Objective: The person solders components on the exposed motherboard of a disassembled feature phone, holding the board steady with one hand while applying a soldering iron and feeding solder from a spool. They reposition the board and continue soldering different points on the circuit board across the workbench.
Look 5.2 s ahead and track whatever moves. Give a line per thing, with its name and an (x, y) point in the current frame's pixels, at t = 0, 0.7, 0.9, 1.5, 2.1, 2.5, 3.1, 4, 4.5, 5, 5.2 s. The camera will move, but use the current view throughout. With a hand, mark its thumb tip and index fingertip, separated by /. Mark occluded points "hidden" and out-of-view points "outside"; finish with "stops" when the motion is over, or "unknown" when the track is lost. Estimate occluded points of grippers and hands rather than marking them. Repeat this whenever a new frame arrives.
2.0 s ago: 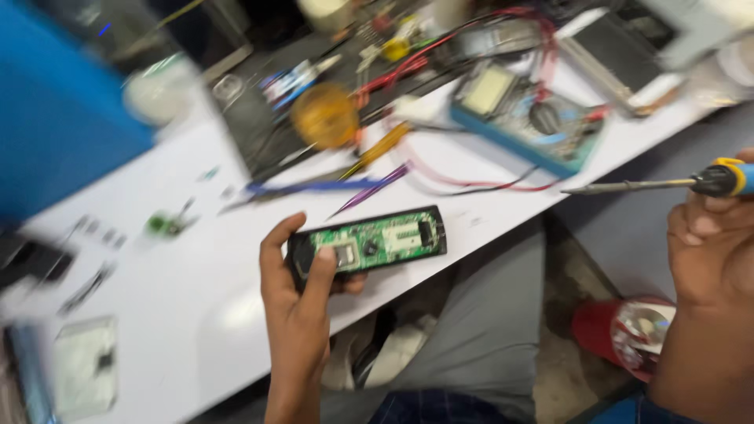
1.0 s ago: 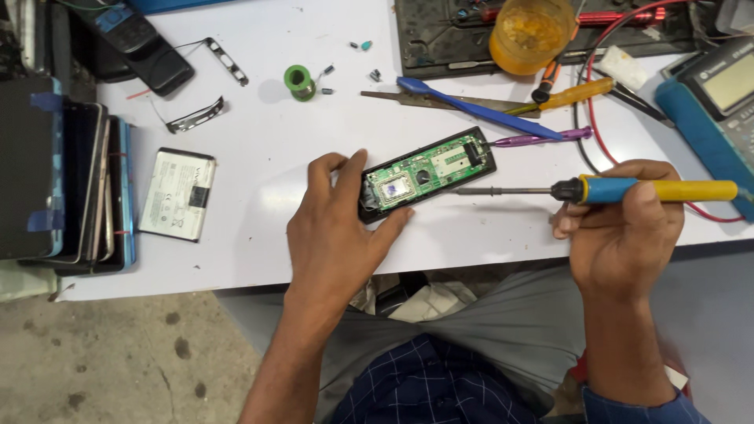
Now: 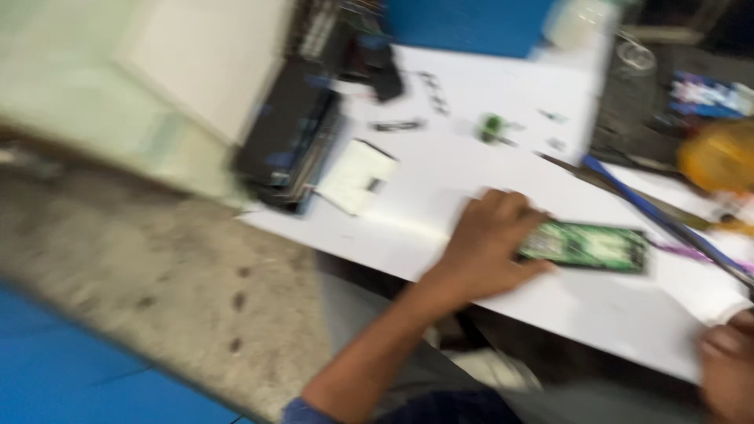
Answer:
opened black phone with green circuit board: (577, 246) (580, 256) (580, 257) (584, 257) (587, 256) (590, 253) (592, 248) (589, 257) stops
yellow and blue soldering iron: hidden (705, 341) (712, 347) (723, 349) (740, 358) (738, 348) outside outside outside outside outside
left hand: (548, 272)/(546, 217) (552, 281)/(551, 227) (553, 280)/(551, 229) (559, 282)/(556, 227) (561, 283)/(557, 225) (564, 277)/(560, 221) (565, 272)/(559, 215) (560, 286)/(579, 264) (563, 289)/(568, 217) (567, 296)/(573, 216) (571, 295)/(576, 214)
right hand: outside (703, 343)/(714, 330) (709, 349)/(718, 331) (733, 356)/(736, 336) (738, 359)/outside (747, 353)/(752, 332) outside outside outside outside outside

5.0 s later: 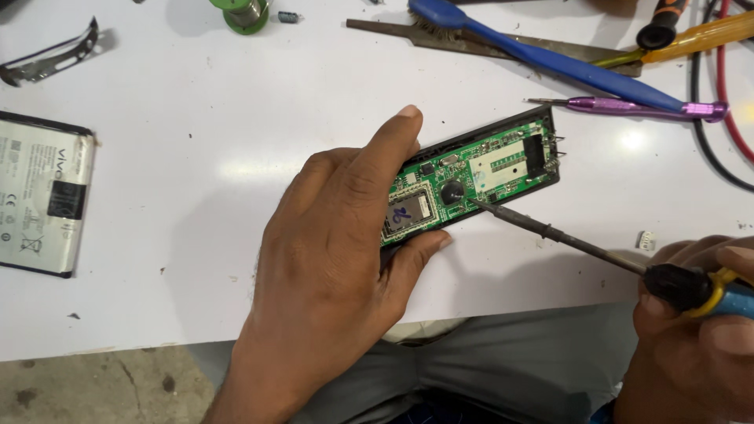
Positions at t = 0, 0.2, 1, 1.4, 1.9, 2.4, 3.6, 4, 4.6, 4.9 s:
yellow and blue soldering iron: (707, 293) (715, 298) (727, 284) (723, 285) (739, 244) (715, 226) (707, 234) stops
left hand: (448, 243)/(405, 115) (452, 242)/(407, 110) (453, 242)/(413, 135) (454, 241)/(415, 139) (451, 237)/(415, 133) (460, 225)/(417, 121) (459, 226)/(415, 125) (460, 227)/(417, 125) (461, 226)/(418, 125) (457, 229)/(413, 129)
right hand: (647, 293)/(695, 279) (652, 297)/(688, 289) (663, 288)/(694, 296) (660, 285)/(696, 304) (695, 261)/(695, 260) outside/(710, 213) (740, 256)/(707, 217) (743, 253)/(706, 218) (739, 256)/(703, 221) (744, 250)/(702, 225)

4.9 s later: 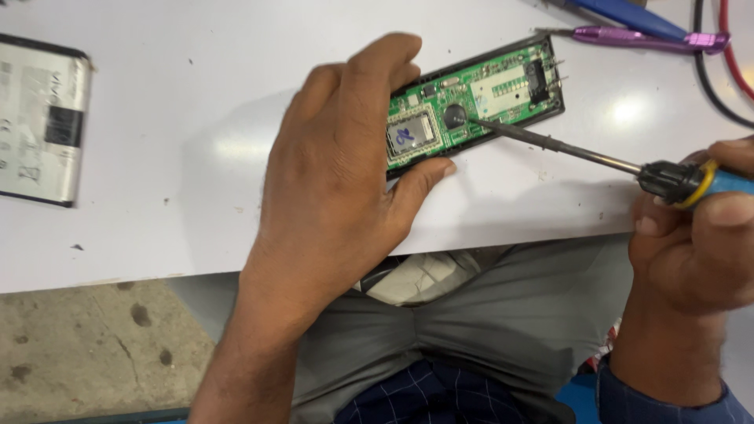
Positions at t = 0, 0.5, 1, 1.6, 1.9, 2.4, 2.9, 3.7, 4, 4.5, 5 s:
yellow and blue soldering iron: (697, 185) (681, 163) (697, 161) (726, 129) (732, 121) (701, 142) (542, 146) (577, 130) (574, 149) (568, 156) (562, 154)
green spool of solder wire: outside outside outside outside outside (580, 225) (598, 268) (693, 256) (689, 275) (688, 274) (677, 273)
left hand: (452, 170)/(409, 50) (323, 35)/outside outside outside outside (533, 240)/(541, 175) (545, 273)/(559, 227) (626, 270)/(622, 211) (637, 286)/(625, 227) (631, 292)/(611, 235) (623, 293)/(603, 236)
right hand: (732, 197)/(693, 177) (705, 177)/(684, 154) (727, 170)/(711, 143) outside/(753, 122) outside (700, 204)/outside (508, 210)/(583, 168) outside outside outside outside

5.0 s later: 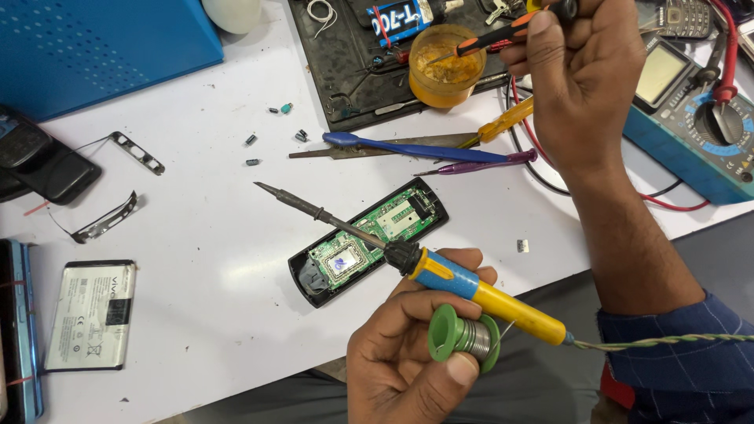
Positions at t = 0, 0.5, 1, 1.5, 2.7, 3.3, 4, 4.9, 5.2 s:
yellow and blue soldering iron: (422, 264) (419, 268) (398, 316) (392, 318) (380, 319) (379, 316) (378, 316) (376, 312) (367, 302)
green spool of solder wire: (464, 338) (462, 343) (436, 386) (429, 386) (420, 382) (418, 380) (417, 379) (415, 376) (407, 366)
orange and black screwdriver: (509, 32) (520, 27) (513, 187) (469, 219) (474, 220) (481, 222) (475, 219) (475, 215) (472, 210)
left hand: (471, 354)/(474, 310) (469, 357)/(470, 314) (440, 392)/(444, 353) (429, 393)/(437, 358) (418, 391)/(427, 356) (417, 390)/(425, 352) (417, 387)/(425, 350) (413, 380)/(424, 349) (405, 377)/(414, 342)
right hand: (548, 18)/(553, 19) (583, 15)/(574, 11) (582, 173)/(570, 167) (522, 205)/(516, 199) (530, 208)/(525, 191) (538, 209)/(532, 194) (534, 205)/(527, 192) (531, 201)/(525, 191) (529, 197)/(524, 180)

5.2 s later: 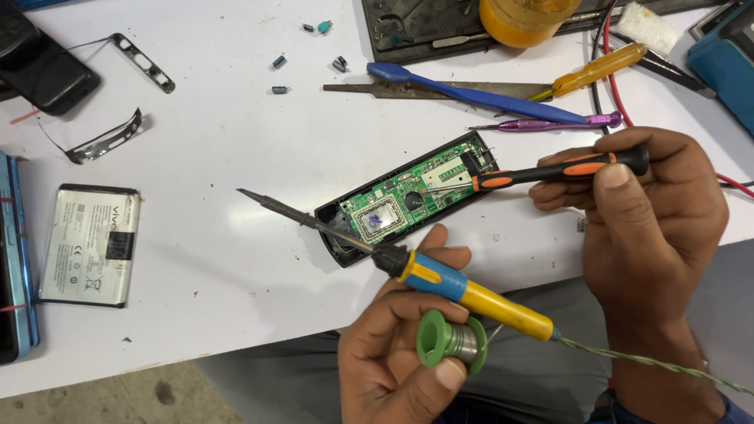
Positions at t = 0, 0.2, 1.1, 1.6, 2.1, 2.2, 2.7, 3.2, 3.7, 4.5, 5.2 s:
orange and black screwdriver: (540, 174) (535, 173) (538, 173) (539, 171) (536, 170) (534, 172) (518, 175) (528, 168) (520, 170) (529, 169) (516, 184)
right hand: (617, 166)/(609, 145) (612, 164)/(600, 150) (614, 154)/(599, 154) (615, 140)/(598, 148) (610, 152)/(599, 145) (609, 158)/(599, 150) (593, 161)/(584, 145) (600, 142)/(585, 143) (592, 135)/(575, 148) (603, 134)/(588, 141) (585, 153)/(566, 167)

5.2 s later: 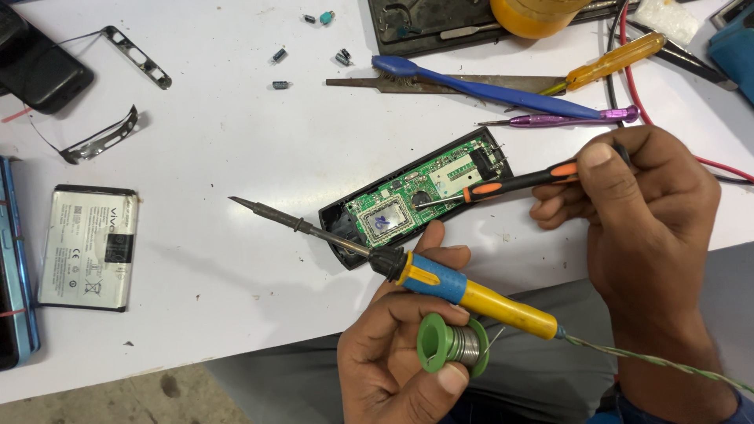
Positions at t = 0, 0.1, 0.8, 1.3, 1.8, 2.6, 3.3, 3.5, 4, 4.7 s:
green spool of solder wire: (452, 345) (452, 346) (457, 362) (455, 361) (454, 360) (453, 360) (452, 361) (451, 360) stops
orange and black screwdriver: (527, 180) (529, 184) (524, 244) (505, 248) (504, 251) (502, 246) (511, 253) (517, 250) (529, 245) (533, 228)
left hand: (457, 357)/(462, 317) (457, 356)/(461, 317) (458, 370)/(465, 326) (462, 375)/(465, 326) (460, 376)/(463, 326) (461, 376)/(462, 327) (460, 371)/(463, 323) (454, 368)/(461, 328) (454, 368)/(458, 329) (450, 368)/(455, 331)
right hand: (599, 149)/(578, 163) (603, 153)/(581, 165) (566, 261)/(580, 244) (541, 274)/(551, 251) (541, 276)/(549, 255) (536, 277)/(543, 260) (542, 278)/(550, 268) (557, 271)/(564, 250) (593, 253)/(584, 239) (594, 216)/(573, 219)

